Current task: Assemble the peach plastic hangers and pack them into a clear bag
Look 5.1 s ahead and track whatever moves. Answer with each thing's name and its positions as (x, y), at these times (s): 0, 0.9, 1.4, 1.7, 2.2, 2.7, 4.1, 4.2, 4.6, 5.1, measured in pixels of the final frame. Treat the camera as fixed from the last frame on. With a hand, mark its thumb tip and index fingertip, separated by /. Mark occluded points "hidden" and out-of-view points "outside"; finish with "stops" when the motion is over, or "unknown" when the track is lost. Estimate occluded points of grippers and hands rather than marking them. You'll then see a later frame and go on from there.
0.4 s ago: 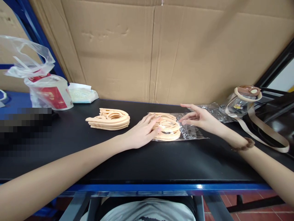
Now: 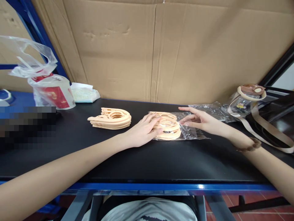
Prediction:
clear bag of peach hangers: (170, 126) (169, 127) (165, 127) (163, 127) (160, 126) (158, 125) (153, 115) (150, 111) (148, 105) (149, 105)
empty clear plastic bag: (213, 112) (213, 112) (213, 112) (213, 112) (213, 112) (213, 112) (213, 112) (213, 112) (210, 108) (207, 154)
left hand: (163, 129)/(161, 117) (165, 135)/(174, 123) (176, 156)/(179, 138) (177, 161)/(183, 145) (175, 150)/(181, 149) (163, 137)/(168, 134) (159, 129)/(165, 124) (158, 123)/(162, 121) (155, 117)/(160, 110) (172, 135)/(183, 132)
right hand: (184, 123)/(178, 109) (189, 121)/(187, 111) (186, 112)/(182, 106) (185, 117)/(179, 111) (179, 127)/(169, 122) (176, 132)/(166, 121) (177, 117)/(173, 110) (182, 115)/(180, 110) (198, 116)/(206, 118) (191, 116)/(192, 120)

